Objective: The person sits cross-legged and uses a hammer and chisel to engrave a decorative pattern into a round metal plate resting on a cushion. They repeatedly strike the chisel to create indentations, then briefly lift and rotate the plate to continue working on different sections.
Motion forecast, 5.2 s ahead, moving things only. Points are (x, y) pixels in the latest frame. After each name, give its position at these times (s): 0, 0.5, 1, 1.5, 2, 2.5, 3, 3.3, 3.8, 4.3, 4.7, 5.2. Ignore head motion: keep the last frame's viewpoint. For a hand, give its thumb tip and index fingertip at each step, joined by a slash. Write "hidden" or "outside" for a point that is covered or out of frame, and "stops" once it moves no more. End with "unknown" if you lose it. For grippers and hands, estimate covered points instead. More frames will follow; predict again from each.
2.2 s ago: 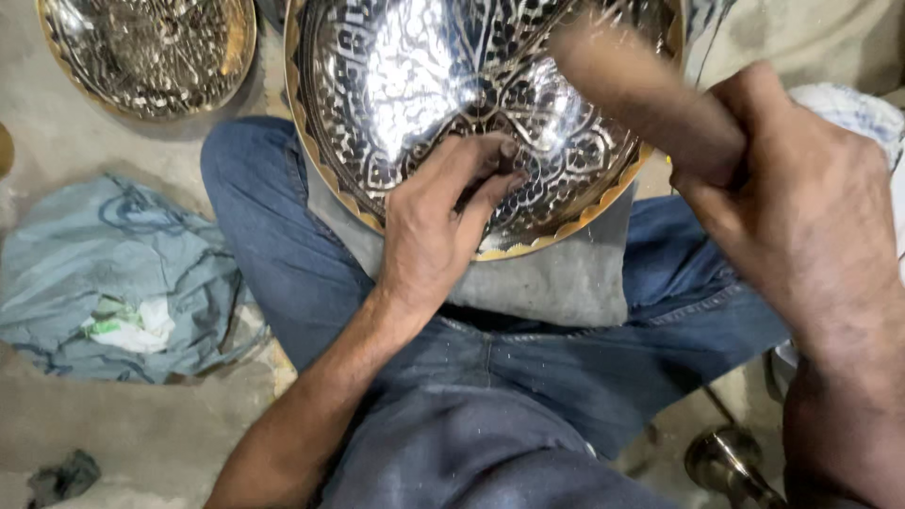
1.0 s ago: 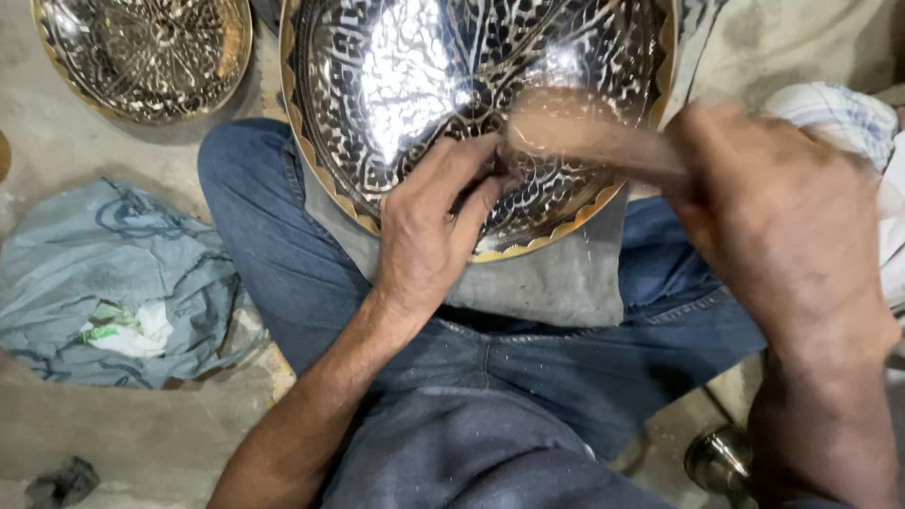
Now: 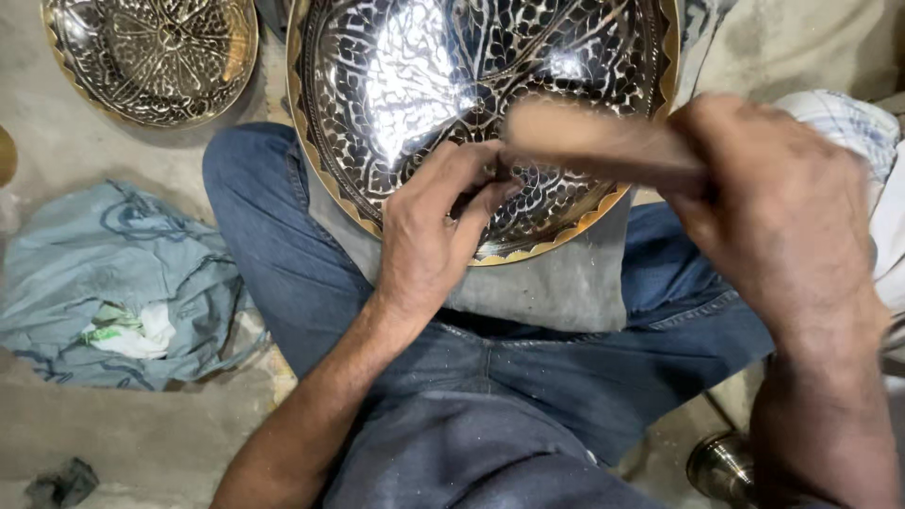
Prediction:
wooden mallet stick: (622, 150) (623, 158) (660, 137) (639, 177) (657, 190) (733, 160) (804, 155) (764, 169) (735, 171) (621, 210) (619, 201) (643, 200)
small metal chisel: (499, 167) (498, 168) (515, 157) (539, 166) (538, 164) (539, 160) (537, 160) (538, 159) (542, 159) (539, 159) (532, 164) (533, 165)
left hand: (504, 189)/(500, 148) (508, 189)/(500, 152) (520, 177)/(523, 140) (534, 194)/(556, 144) (532, 196)/(550, 158) (532, 187)/(545, 153) (533, 191)/(543, 157) (530, 189)/(541, 153) (530, 185)/(543, 147) (531, 189)/(550, 148) (524, 189)/(544, 150) (521, 195)/(545, 152)
right hand: (669, 169)/(702, 137) (665, 180)/(697, 149) (685, 175)/(721, 137) (654, 211)/(680, 175) (682, 221)/(711, 183) (687, 187)/(744, 168) (690, 180)/(732, 164) (706, 186)/(763, 167) (674, 195)/(726, 180) (659, 248)/(681, 216) (653, 245)/(673, 212) (632, 247)/(673, 212)

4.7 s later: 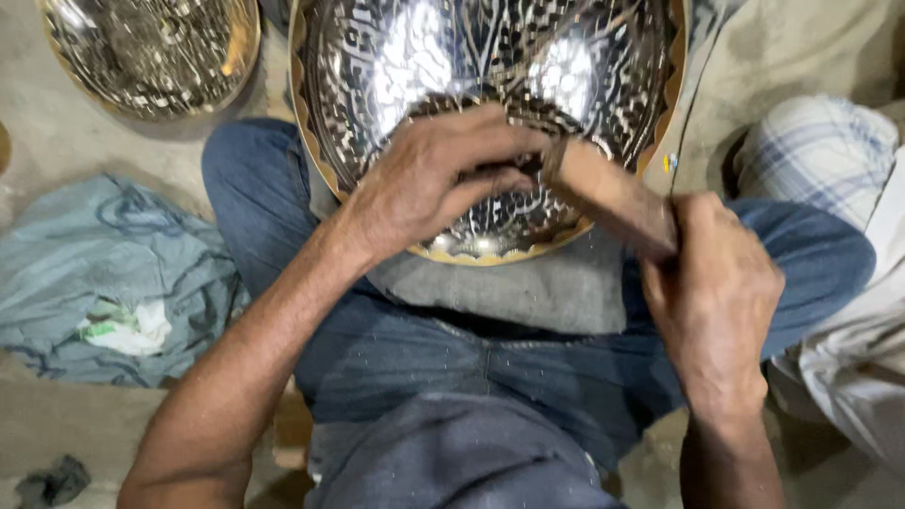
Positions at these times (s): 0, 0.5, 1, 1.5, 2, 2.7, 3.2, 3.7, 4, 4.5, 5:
wooden mallet stick: (619, 202) (644, 202) (627, 201) (650, 184) (626, 165) (643, 169) (693, 182) (647, 188) (755, 160) (612, 189) (654, 193)
small metal chisel: (533, 164) (534, 165) (533, 165) (514, 129) (502, 140) (541, 162) (547, 166) (547, 160) (547, 164) (530, 167) (546, 166)
left hand: (525, 189)/(546, 150) (521, 194)/(546, 152) (516, 196)/(538, 152) (520, 155)/(521, 120) (503, 161)/(505, 124) (537, 188)/(546, 148) (542, 197)/(553, 161) (542, 191)/(556, 151) (541, 194)/(553, 153) (535, 194)/(549, 157) (539, 190)/(560, 153)
right hand: (653, 247)/(674, 215) (632, 249)/(674, 215) (637, 237)/(669, 205) (650, 228)/(688, 194) (661, 203)/(675, 148) (667, 211)/(688, 154) (683, 201)/(719, 174) (678, 227)/(698, 185) (674, 185)/(727, 161) (639, 221)/(659, 194) (642, 223)/(683, 199)

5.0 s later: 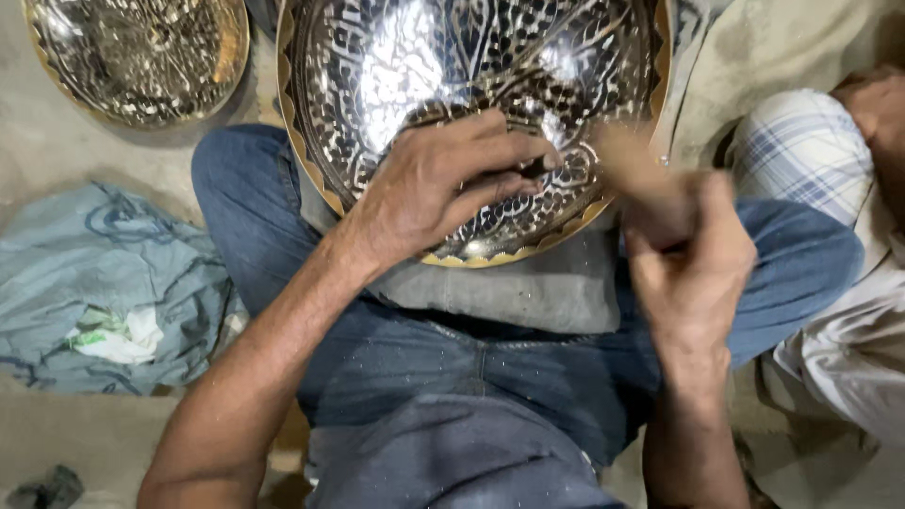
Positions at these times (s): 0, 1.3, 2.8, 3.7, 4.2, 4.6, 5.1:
wooden mallet stick: (646, 191) (667, 166) (645, 149) (714, 112) (720, 126) (722, 127) (692, 131)
small metal chisel: (539, 165) (490, 103) (545, 132) stops
left hand: (533, 190)/(552, 152) (502, 134)/(508, 97) (543, 166)/(553, 126) stops
right hand: (636, 221)/(675, 196) (618, 195)/(658, 169) (691, 197)/(711, 169) (676, 175)/(712, 151) (668, 167)/(703, 142) (688, 163)/(732, 125) (678, 169)/(709, 141)

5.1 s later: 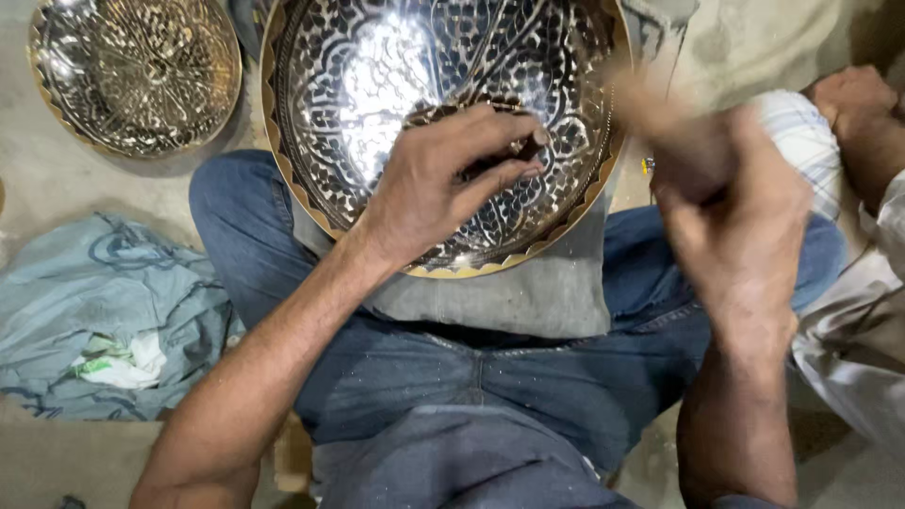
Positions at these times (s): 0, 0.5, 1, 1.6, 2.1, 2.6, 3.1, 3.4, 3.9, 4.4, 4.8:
wooden mallet stick: (676, 134) (670, 129) (698, 108) (614, 157) (666, 146) (604, 158) (685, 158) (705, 152) (603, 168) (620, 172) (608, 173)
small metal chisel: (532, 144) (531, 151) (531, 148) (521, 155) (527, 148) (517, 155) (531, 151) (533, 150) (517, 159) stops
right hand: (665, 171)/(693, 143) (651, 190)/(688, 143) (649, 158)/(695, 136) (653, 174)/(678, 160) (655, 165)/(691, 140) (649, 194)/(667, 168) (637, 176)/(680, 166) (642, 177)/(685, 156) (649, 212)/(668, 185) (642, 197)/(663, 178) (644, 223)/(667, 186)

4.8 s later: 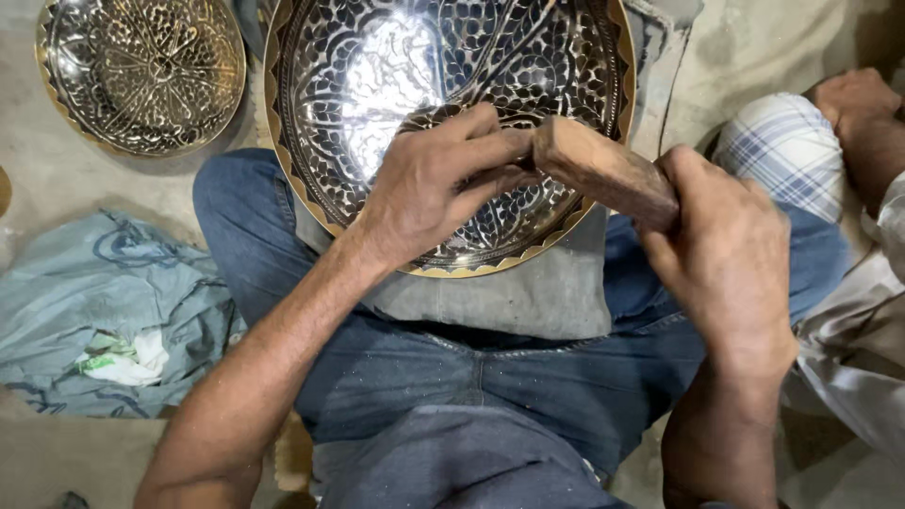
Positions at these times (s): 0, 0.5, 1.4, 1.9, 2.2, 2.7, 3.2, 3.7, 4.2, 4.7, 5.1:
wooden mallet stick: (612, 174) (638, 151) (710, 150) (615, 160) (639, 145) (623, 132) (732, 104) (715, 143) (719, 148) (805, 142) (627, 147)
small metal chisel: (526, 161) (525, 138) (529, 141) (520, 150) (522, 137) (525, 139) (529, 139) stops
left hand: (528, 182)/(546, 141) (526, 171)/(537, 129) (522, 175)/(538, 134) (525, 168)/(540, 129) (520, 159)/(539, 123) (517, 165)/(527, 128) (520, 170)/(533, 126) (527, 165)/(539, 125) (523, 168)/(539, 123) (530, 170)/(546, 123) (526, 164)/(547, 114)
right hand: (648, 225)/(672, 188) (664, 202)/(683, 147) (677, 164)/(695, 149) (659, 192)/(679, 171) (651, 185)/(682, 154) (661, 166)/(681, 127) (669, 155)/(710, 107) (659, 156)/(692, 151) (670, 163)/(689, 164) (692, 147)/(744, 132) (679, 191)/(697, 166)

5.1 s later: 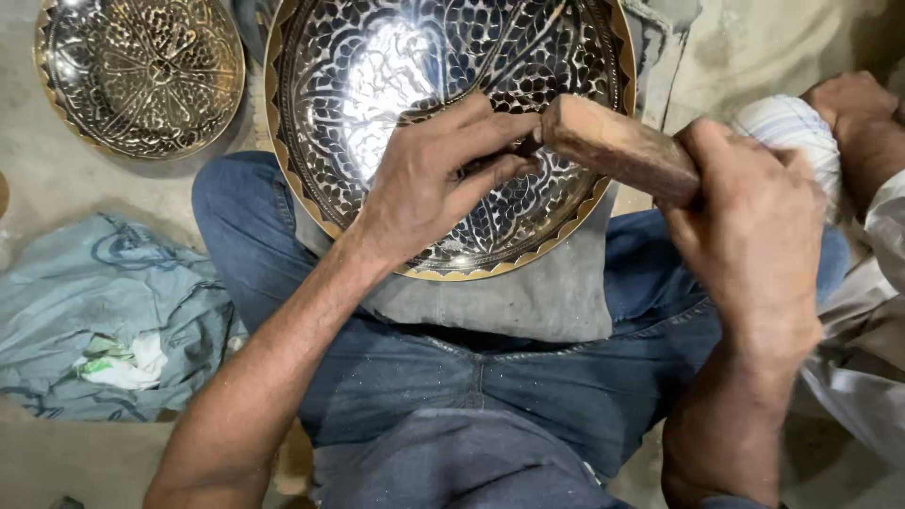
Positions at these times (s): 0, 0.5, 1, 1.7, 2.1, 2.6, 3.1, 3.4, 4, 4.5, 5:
wooden mallet stick: (625, 150) (617, 158) (690, 132) (614, 167) (695, 114) (641, 148) (647, 150) (625, 151) (661, 130) (679, 110) (799, 95)
small metal chisel: (532, 140) (524, 148) (537, 143) (530, 154) (435, 145) (518, 148) (524, 161) stops
left hand: (525, 167)/(545, 117) (525, 168)/(542, 127) (526, 174)/(549, 132) (531, 177)/(554, 135) (466, 149)/(462, 112) (529, 177)/(531, 136) (521, 186)/(528, 149) (516, 182)/(523, 145) (521, 191)/(524, 150) stops
right hand: (677, 194)/(695, 169) (657, 196)/(678, 168) (647, 176)/(691, 140) (654, 210)/(676, 186) (617, 176)/(646, 151) (594, 190)/(631, 174) (638, 190)/(675, 148) (681, 192)/(687, 139) (667, 178)/(701, 138) (669, 167)/(720, 125) (694, 117)/(744, 87)

